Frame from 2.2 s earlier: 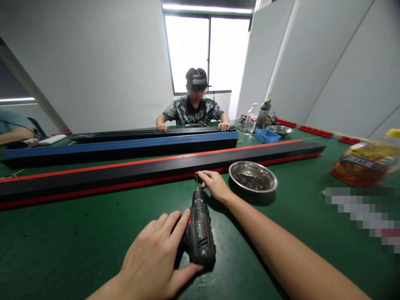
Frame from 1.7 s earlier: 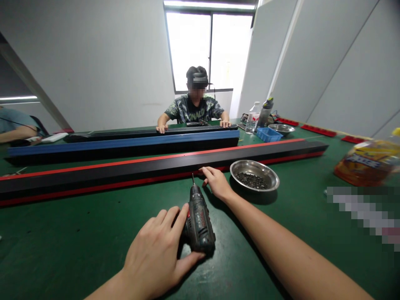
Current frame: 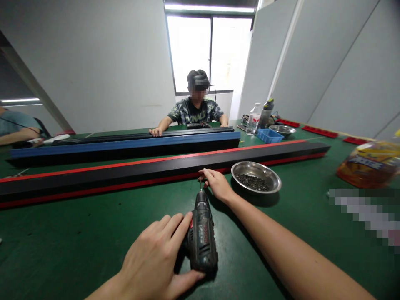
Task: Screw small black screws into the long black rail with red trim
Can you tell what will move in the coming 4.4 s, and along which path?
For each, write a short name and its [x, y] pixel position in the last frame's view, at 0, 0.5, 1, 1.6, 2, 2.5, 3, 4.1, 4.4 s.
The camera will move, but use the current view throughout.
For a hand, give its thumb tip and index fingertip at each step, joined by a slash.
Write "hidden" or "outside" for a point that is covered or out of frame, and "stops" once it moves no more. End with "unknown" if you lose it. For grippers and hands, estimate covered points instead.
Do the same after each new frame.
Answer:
right hand: [203, 170]/[197, 176] [201, 173]/[198, 178] [205, 166]/[203, 173] [239, 161]/[245, 170] [252, 182]/[250, 179] [251, 182]/[250, 182] [241, 167]/[249, 173] [202, 170]/[199, 179] [203, 170]/[199, 177]

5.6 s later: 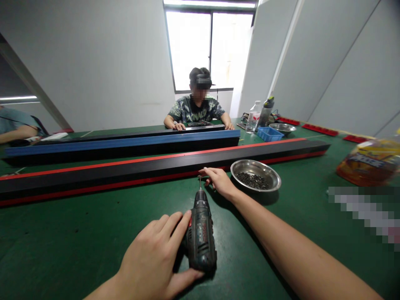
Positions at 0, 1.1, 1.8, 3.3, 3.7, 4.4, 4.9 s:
black cordless drill: [202, 234] [202, 234] [200, 223] [198, 233] [199, 234] [203, 243] [204, 241]
left hand: [201, 269]/[192, 215] [201, 269]/[193, 215] [195, 255]/[187, 211] [197, 264]/[190, 216] [196, 264]/[190, 217] [202, 281]/[192, 222] [202, 276]/[192, 220]
right hand: [203, 168]/[197, 174] [202, 171]/[198, 176] [201, 173]/[198, 177] [245, 181]/[247, 180] [248, 177]/[247, 176] [201, 172]/[199, 173] [202, 176]/[200, 177]

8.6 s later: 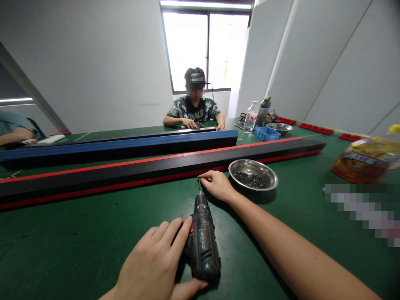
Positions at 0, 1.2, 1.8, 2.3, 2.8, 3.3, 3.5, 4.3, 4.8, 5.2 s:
black cordless drill: [203, 240] [199, 224] [200, 225] [200, 236] [200, 238] [202, 246] [202, 246] [203, 246] [203, 245] [199, 225]
small black screw: hidden hidden hidden hidden hidden [201, 168] [200, 177] [202, 177] [201, 176] [192, 176]
left hand: [204, 277]/[193, 222] [199, 252]/[188, 210] [201, 256]/[189, 210] [199, 268]/[191, 220] [199, 271]/[191, 221] [200, 280]/[191, 224] [200, 282]/[191, 225] [204, 286]/[192, 225] [200, 279]/[193, 223] [198, 254]/[189, 211]
right hand: [202, 180]/[197, 178] [202, 180]/[197, 178] [221, 153]/[228, 167] [248, 177]/[250, 178] [247, 175]/[250, 174] [202, 167]/[200, 172] [199, 175]/[198, 180] [202, 171]/[200, 181] [202, 172]/[199, 179] [202, 176]/[199, 181]

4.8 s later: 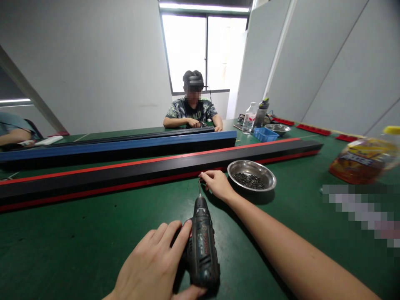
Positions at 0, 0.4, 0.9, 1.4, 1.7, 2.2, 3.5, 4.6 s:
black cordless drill: [202, 246] [198, 227] [198, 225] [199, 233] [198, 233] [199, 234] [201, 245] [202, 244]
small black screw: [200, 178] [191, 177] [192, 177] hidden hidden hidden hidden hidden
left hand: [200, 280]/[192, 225] [198, 255]/[188, 212] [199, 255]/[189, 212] [199, 264]/[190, 219] [197, 265]/[189, 219] [197, 264]/[190, 219] [200, 281]/[190, 226] [198, 279]/[192, 225]
right hand: [201, 174]/[199, 181] [201, 177]/[199, 182] [199, 179]/[197, 184] [221, 158]/[228, 170] [232, 162]/[240, 170] [244, 181]/[243, 180] [199, 176]/[197, 179] [198, 177]/[197, 181]

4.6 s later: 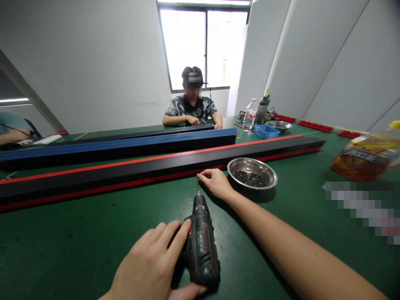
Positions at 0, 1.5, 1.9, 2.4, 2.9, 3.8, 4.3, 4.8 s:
black cordless drill: [202, 243] [203, 243] [197, 225] [197, 225] [198, 225] [199, 237] stops
left hand: [199, 279]/[192, 224] [199, 277]/[192, 224] [197, 255]/[187, 212] [196, 255]/[187, 212] [198, 258]/[187, 211] [200, 271]/[190, 221] stops
right hand: [198, 175]/[197, 179] [198, 173]/[195, 179] [199, 175]/[196, 180] [200, 177]/[196, 180] [212, 168]/[221, 174] [239, 174]/[238, 173] [242, 173]/[241, 173] [242, 173]/[241, 174]

